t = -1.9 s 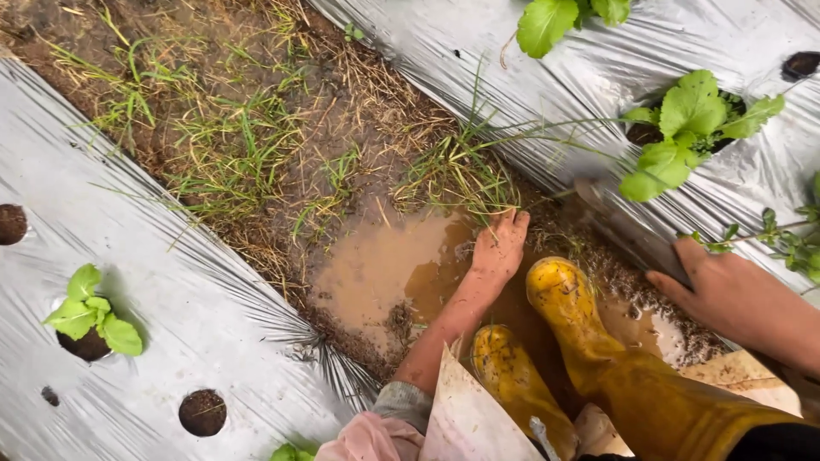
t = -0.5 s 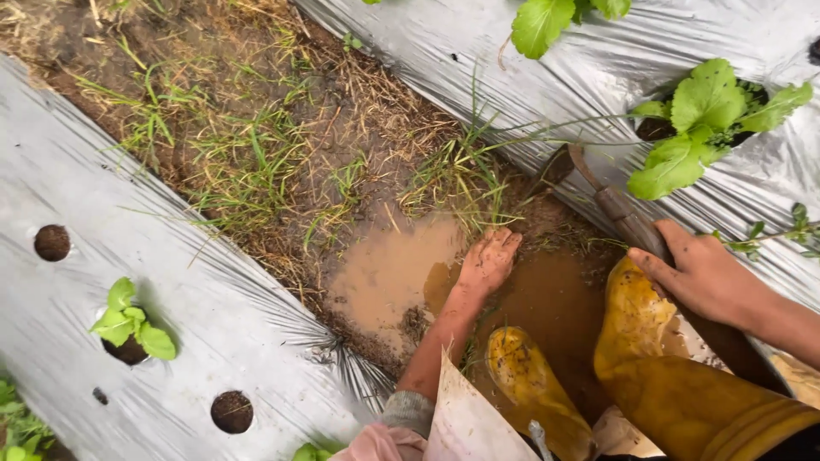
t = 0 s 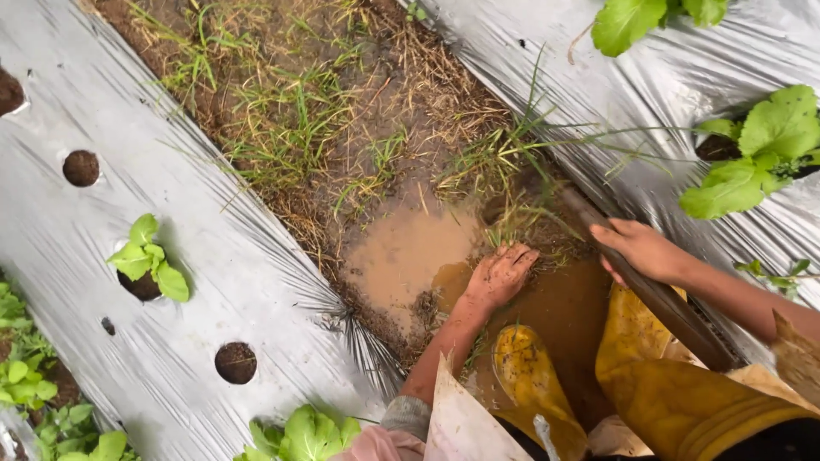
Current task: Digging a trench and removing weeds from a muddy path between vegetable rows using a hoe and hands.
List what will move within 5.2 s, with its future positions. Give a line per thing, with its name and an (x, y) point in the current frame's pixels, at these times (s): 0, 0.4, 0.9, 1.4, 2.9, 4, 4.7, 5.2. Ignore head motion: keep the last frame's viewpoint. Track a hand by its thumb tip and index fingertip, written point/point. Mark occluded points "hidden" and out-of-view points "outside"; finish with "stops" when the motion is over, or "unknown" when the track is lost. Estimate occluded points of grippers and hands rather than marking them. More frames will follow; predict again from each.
short hoe with wooden handle: (615, 250) (660, 268) (708, 313) (707, 270) (692, 305) (645, 271) (579, 273) (596, 225)
few muddy grass sprigs: (515, 224) (545, 238) (615, 261) (614, 251) (594, 271) (535, 255) (465, 302) (451, 291)
left hand: (519, 266)/(530, 256) (515, 256)/(540, 245) (595, 283)/(627, 279) (590, 284)/(623, 270) (571, 310)/(596, 301) (536, 293)/(546, 279) (485, 307)/(468, 269) (515, 292)/(527, 262)
right hand: (589, 226)/(607, 263) (649, 259)/(662, 294) (696, 307)/(715, 345) (696, 272)/(706, 292) (681, 299)/(685, 336) (631, 265)/(641, 308) (567, 273)/(598, 301) (581, 231)/(618, 273)

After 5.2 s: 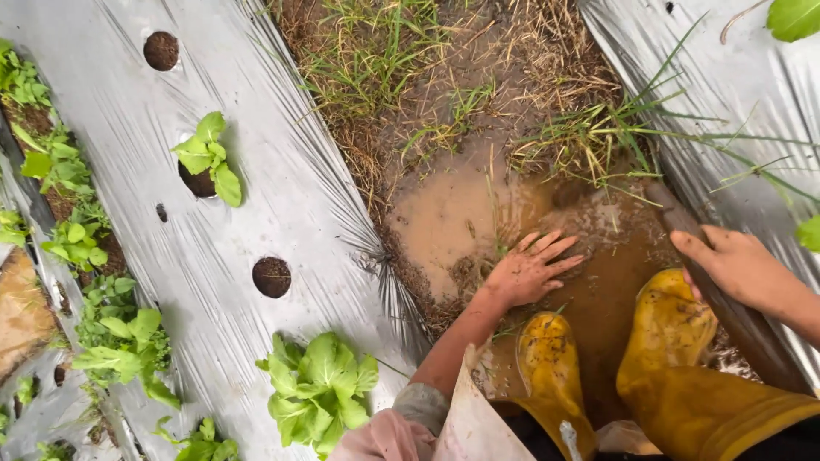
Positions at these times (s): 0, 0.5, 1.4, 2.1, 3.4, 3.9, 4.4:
short hoe with wooden handle: (685, 234) (667, 217) (682, 120) (646, 140) (656, 117) (676, 161) (661, 152)
large clump of long-bladed grass: (596, 134) (596, 134) (596, 134) (596, 134) (596, 134) (597, 158) (594, 148)
few muddy grass sprigs: (493, 266) (477, 281) hidden hidden hidden hidden hidden
left hand: (561, 284)/(583, 256) (489, 297)/(493, 289) (570, 192)/(613, 175) (587, 199)/(609, 185) (579, 212)/(594, 193) stops
right hand: (667, 236)/(693, 290) (651, 210)/(661, 244) (652, 110)/(661, 124) (639, 149)/(652, 163) (639, 127)/(657, 148) (659, 163)/(668, 180) (645, 158)/(658, 183)

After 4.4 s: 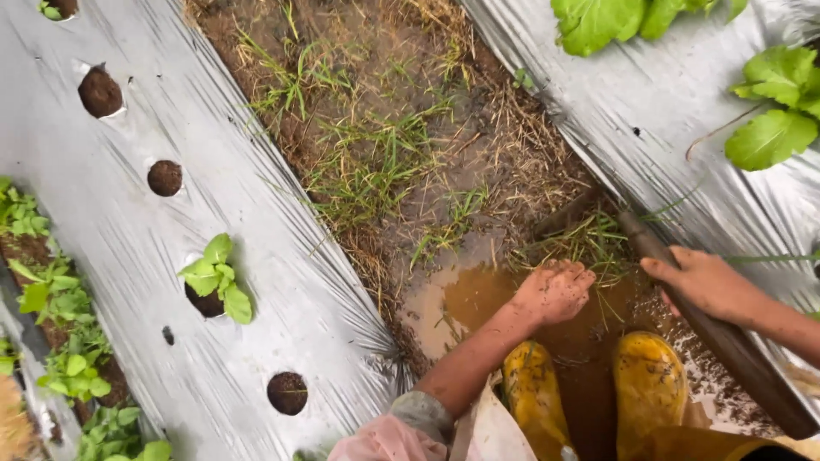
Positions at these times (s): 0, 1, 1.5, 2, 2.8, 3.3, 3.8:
short hoe with wooden handle: (659, 260) (670, 269) (668, 286) (676, 290) (606, 249) (593, 276) (602, 252)
large clump of long-bladed grass: (589, 241) (602, 250) (598, 279) (589, 310) (537, 305) (540, 311) (539, 312)
left hand: (586, 300)/(594, 280) (575, 296)/(599, 279) (568, 295)/(583, 294) (559, 306)/(556, 312) (503, 309)/(506, 315) (510, 312)/(515, 302) (510, 313)/(517, 301)
right hand: (646, 266)/(661, 287) (656, 275)/(663, 282) (656, 292)/(667, 307) (665, 300)/(685, 309) (590, 251)/(605, 266) (582, 281)/(592, 290) (581, 258)/(589, 263)

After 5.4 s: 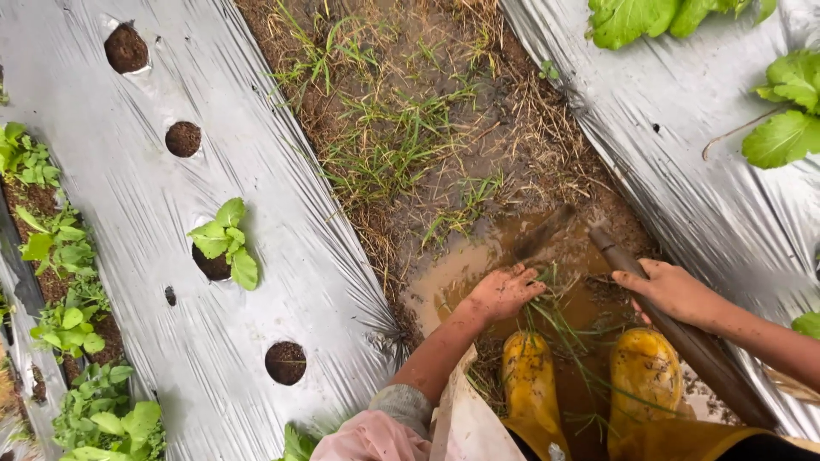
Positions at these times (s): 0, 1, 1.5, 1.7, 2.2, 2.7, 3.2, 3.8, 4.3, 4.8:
short hoe with wooden handle: (630, 273) (633, 251) (623, 252) (598, 182) (577, 155) (540, 179) (532, 216) (550, 189) (539, 160) (542, 204)
large clump of long-bladed grass: (553, 305) (583, 310) (516, 324) (480, 362) stops
small green grass tuft: (464, 209) (464, 209) (464, 209) (464, 209) (464, 209) (464, 209) (473, 216) (479, 223) stops
left hand: (507, 293)/(544, 286) (557, 292)/(600, 297) (513, 307)/(515, 311) (499, 298)/(507, 310) (472, 311)/(487, 314) (478, 238)/(471, 209) (470, 240)/(477, 219) (466, 241)/(477, 217) (479, 250)/(488, 232) (477, 251)/(490, 234)
right hand: (615, 275)/(635, 266) (613, 248)/(621, 268) (591, 245)/(621, 227) (580, 183)/(592, 199) (556, 164)/(567, 172) (527, 187)/(533, 185) (521, 222)/(528, 225) (534, 194)/(539, 197) (523, 175)/(532, 180) (525, 202)/(535, 207)

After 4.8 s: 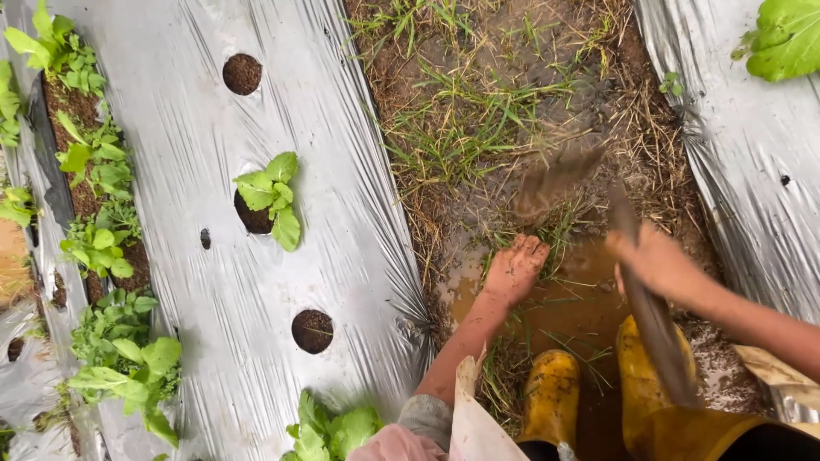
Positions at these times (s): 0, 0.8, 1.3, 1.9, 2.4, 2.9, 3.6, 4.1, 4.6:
short hoe with wooden handle: (628, 243) (634, 241) (660, 264) (707, 245) (668, 259) (626, 264) (603, 225) (574, 275) (595, 280)
small green grass tuft: (541, 243) (540, 249) (539, 251) (538, 253) (528, 264) (534, 273) (537, 278) (535, 283) (531, 274)
left hand: (524, 263)/(542, 249) (534, 274)/(542, 265) (533, 269)/(567, 249) (549, 260)/(579, 244) (538, 271)/(565, 263) (517, 282)/(543, 264) (514, 285)/(529, 262) (504, 280)/(529, 267) (529, 280)/(547, 266)
right hand: (611, 237)/(617, 243) (613, 247)/(618, 250) (645, 263)/(650, 270) (684, 252)/(685, 257) (648, 256)/(659, 269) (617, 270)/(617, 275) (588, 236)/(590, 240) (563, 269)/(575, 266) (583, 288)/(600, 269)

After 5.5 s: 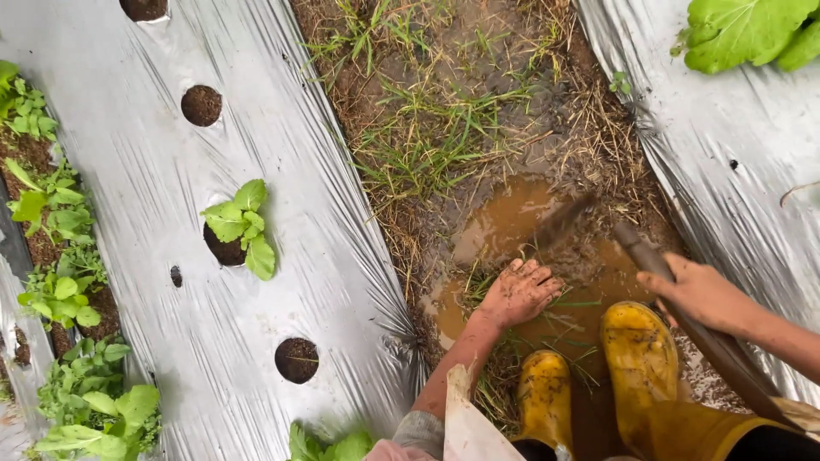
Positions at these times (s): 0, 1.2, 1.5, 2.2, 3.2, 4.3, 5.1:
short hoe with wooden handle: (656, 269) (633, 282) (675, 243) (674, 260) (681, 302) (597, 252) (556, 243)
small green grass tuft: (500, 284) (493, 289) (489, 289) (489, 282) (489, 282) (501, 322) (507, 321)
left hand: (547, 294)/(560, 280) (528, 290)/(565, 274) (539, 299)/(552, 280) (562, 282)/(595, 275) (571, 306)/(582, 292) (491, 294)/(481, 276) (510, 311)/(502, 289)
right hand: (642, 276)/(649, 283) (625, 292)/(631, 284) (655, 250)/(666, 257) (663, 270)/(670, 286) (672, 309)/(697, 303) (578, 259)/(604, 240) (541, 253)/(548, 253)

